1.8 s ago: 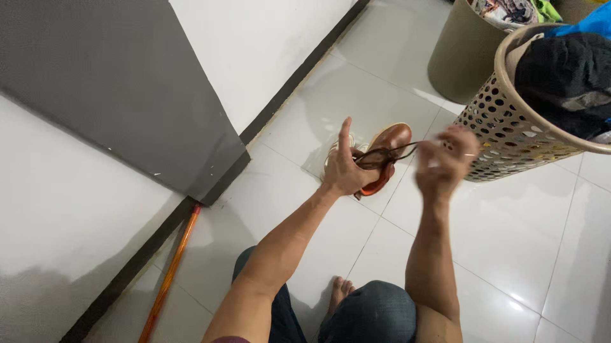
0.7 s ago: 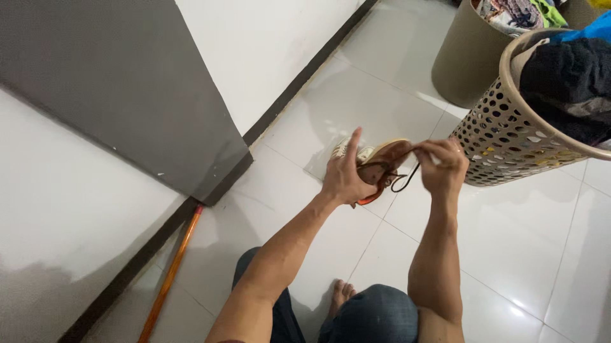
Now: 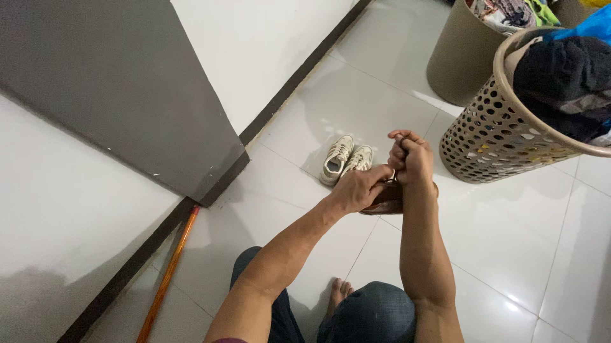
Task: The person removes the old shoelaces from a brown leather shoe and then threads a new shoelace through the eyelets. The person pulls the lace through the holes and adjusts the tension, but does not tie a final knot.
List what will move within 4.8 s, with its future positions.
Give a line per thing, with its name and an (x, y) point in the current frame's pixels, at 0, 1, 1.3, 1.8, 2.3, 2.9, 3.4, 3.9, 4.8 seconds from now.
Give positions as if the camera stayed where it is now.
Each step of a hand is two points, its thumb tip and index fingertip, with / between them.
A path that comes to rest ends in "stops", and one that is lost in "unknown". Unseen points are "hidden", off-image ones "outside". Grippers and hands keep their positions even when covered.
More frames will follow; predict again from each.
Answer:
brown leather shoe: (390, 199) (399, 183) (390, 150) (388, 133) (378, 143) (374, 140) (379, 150) (385, 144) (379, 140)
dark brown shoelace: (394, 173) (415, 147) (406, 157) (401, 128) (395, 130) (385, 138) (391, 141) (395, 149) (388, 145)
left hand: (386, 185)/(391, 176) (384, 168)/(388, 166) (371, 150)/(377, 143) (384, 152)/(382, 141) (372, 148)/(357, 143) (376, 149)/(364, 147) (376, 150)/(359, 154) (392, 161)/(370, 125) (382, 146)/(377, 137)
right hand: (400, 139)/(394, 136) (433, 145)/(438, 128) (381, 180)/(390, 171) (389, 150)/(397, 139) (391, 157)/(389, 145) (377, 159)/(381, 161) (385, 154)/(382, 154) (381, 160)/(381, 164) (393, 153)/(395, 148)

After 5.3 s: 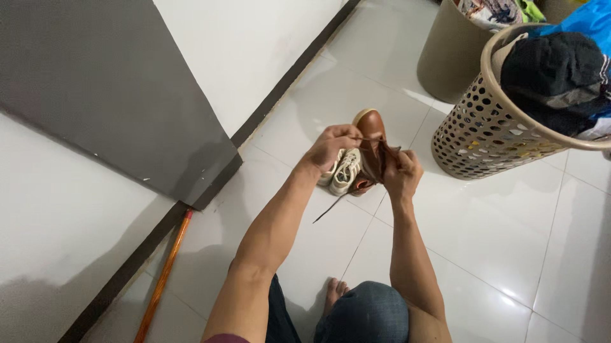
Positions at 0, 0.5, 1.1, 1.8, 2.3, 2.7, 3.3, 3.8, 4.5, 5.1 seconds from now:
brown leather shoe: (374, 144) (399, 156) (380, 160) (348, 172) (375, 153) (380, 143) (378, 148) (378, 144) (386, 140) (382, 141)
dark brown shoelace: (363, 141) (296, 116) (375, 188) (353, 111) (333, 142) (316, 168) stops
left hand: (357, 143)/(346, 145) (211, 83)/(211, 98) (374, 146)/(381, 136) (350, 105)/(350, 105) (366, 140)/(359, 134) (373, 151)/(370, 144) (363, 155)/(362, 158) (372, 154)/(365, 165) (371, 145)/(367, 144) (378, 145)/(369, 139)
right hand: (391, 153)/(390, 146) (418, 162)/(415, 159) (391, 155)/(390, 151) (361, 174)/(361, 163) (391, 156)/(389, 154) (397, 154)/(398, 149) (398, 156)/(398, 153) (397, 154)/(398, 150) (403, 154)/(405, 148) (393, 153)/(396, 148)

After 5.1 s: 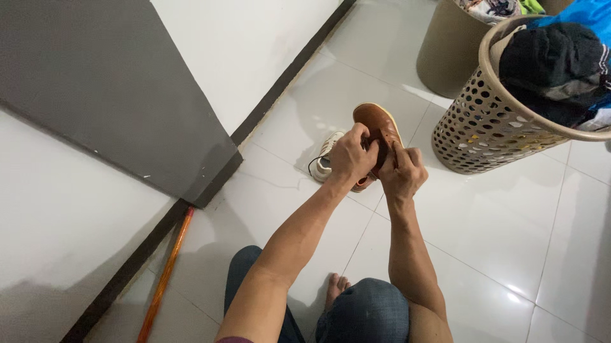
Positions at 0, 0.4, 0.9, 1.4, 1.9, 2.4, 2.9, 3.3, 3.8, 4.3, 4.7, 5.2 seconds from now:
brown leather shoe: (380, 135) (379, 136) (378, 134) (375, 135) (376, 135) (372, 141) (368, 133) (359, 136) (375, 138) (363, 135) (364, 131) (354, 168)
dark brown shoelace: (314, 162) (313, 161) (312, 161) (313, 160) (312, 162) (313, 161) (312, 161) (312, 161) (332, 155) (297, 173) stops
left hand: (376, 140)/(367, 134) (369, 145)/(361, 140) (363, 138)/(363, 138) (364, 143)/(359, 145) (363, 142)/(359, 143) (360, 141)/(361, 147) (363, 147)/(360, 150) (359, 145)/(355, 156) (333, 132)/(330, 134) (371, 174)/(346, 126) (351, 157)/(342, 125) (357, 183)/(341, 156)
right hand: (392, 148)/(394, 142) (393, 145)/(396, 141) (400, 146)/(401, 140) (398, 145)/(398, 141) (395, 146)/(397, 141) (387, 146)/(406, 131) (369, 149)/(369, 144) (365, 150)/(364, 148) (378, 150)/(382, 146) (370, 144)/(366, 137) (381, 150)/(380, 138) (366, 173)/(366, 174)

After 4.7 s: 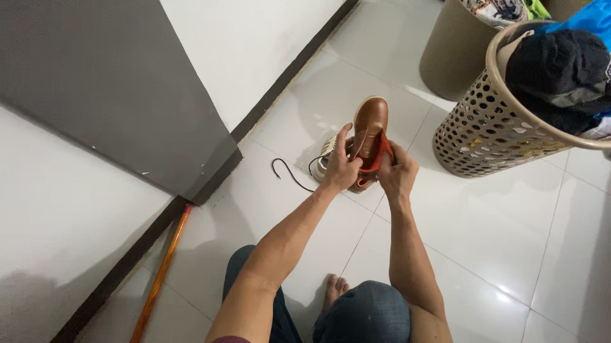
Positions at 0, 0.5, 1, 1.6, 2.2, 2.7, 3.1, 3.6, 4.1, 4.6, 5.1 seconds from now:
brown leather shoe: (370, 133) (357, 169) (345, 183) (344, 178) (338, 202) (344, 206) stops
brown leather shoe: (363, 183) (363, 183) (363, 183) (375, 137) (389, 124) (417, 110) (439, 130) (433, 128) (461, 158) (458, 160) (466, 164)
dark brown shoelace: (368, 171) (368, 171) (368, 171) (368, 171) (376, 158) (374, 126) (379, 116) (375, 109) (391, 134) (386, 143) (398, 136)
left hand: (356, 160)/(349, 126) (360, 185)/(345, 157) (344, 197)/(337, 169) (347, 191)/(340, 164) (348, 178)/(340, 166) (369, 141)/(359, 115) (364, 133)/(362, 128) (376, 138)/(362, 96) (392, 148)/(395, 136) (386, 122)/(385, 119) (403, 149)/(400, 135)
right hand: (388, 153)/(386, 141) (369, 175)/(368, 176) (358, 189)/(364, 171) (353, 187)/(362, 175) (367, 174)/(371, 176) (367, 160)/(370, 158) (368, 155)/(373, 153) (389, 152)/(426, 132) (388, 153)/(430, 130) (393, 164)/(427, 136) (384, 160)/(425, 138)

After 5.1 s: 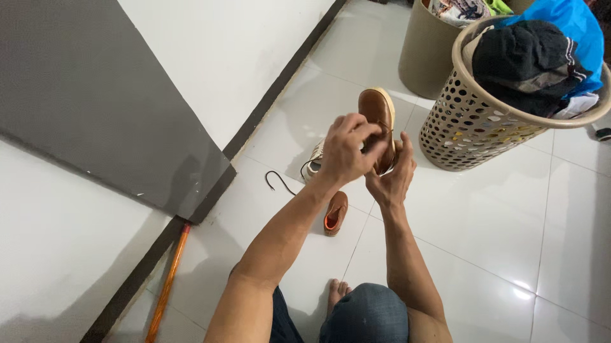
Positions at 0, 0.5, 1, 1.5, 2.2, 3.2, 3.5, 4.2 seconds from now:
brown leather shoe: (379, 129) (370, 135) (361, 150) (360, 139) (367, 139) (404, 150) (385, 133) (372, 137)
dark brown shoelace: (381, 135) (363, 144) (372, 119) (364, 143) (370, 151) (377, 149) (392, 144) (371, 146)
left hand: (381, 145)/(376, 132) (352, 95)/(353, 96) (361, 106)/(349, 81) (359, 148)/(358, 151) (367, 157)/(364, 153) (282, 114)/(293, 113) (374, 157)/(348, 123) (356, 155)/(351, 131)
right hand: (367, 159)/(402, 132) (364, 166)/(385, 139) (361, 168)/(372, 148) (362, 165)/(374, 148) (368, 162)/(380, 144) (404, 165)/(413, 156) (383, 163)/(402, 146) (378, 161)/(380, 146)

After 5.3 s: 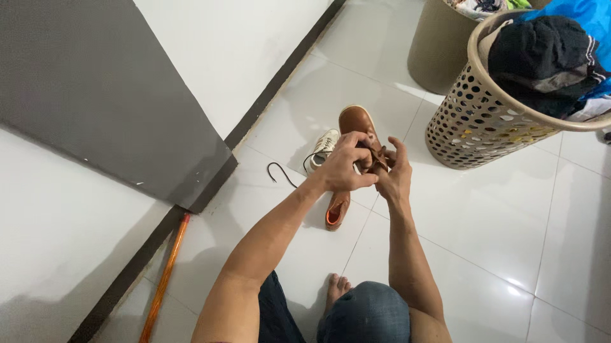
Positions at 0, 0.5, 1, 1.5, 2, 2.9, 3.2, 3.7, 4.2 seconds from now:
dark brown shoelace: (374, 155) (372, 155) (362, 159) (368, 143) (367, 144) (371, 151) (368, 147) (380, 151) (366, 142)
left hand: (371, 179)/(360, 172) (352, 170)/(351, 172) (347, 148)/(336, 156) (375, 162)/(347, 123) (362, 161)/(349, 122) (359, 170)/(347, 131) (362, 168)/(344, 125) (354, 163)/(337, 126) (356, 166)/(338, 123)
right hand: (373, 160)/(390, 136) (390, 160)/(391, 153) (391, 159)/(392, 152) (379, 156)/(382, 155) (377, 163)/(377, 157) (390, 165)/(390, 163) (375, 173)/(386, 149) (415, 148)/(425, 141) (367, 163)/(366, 154)

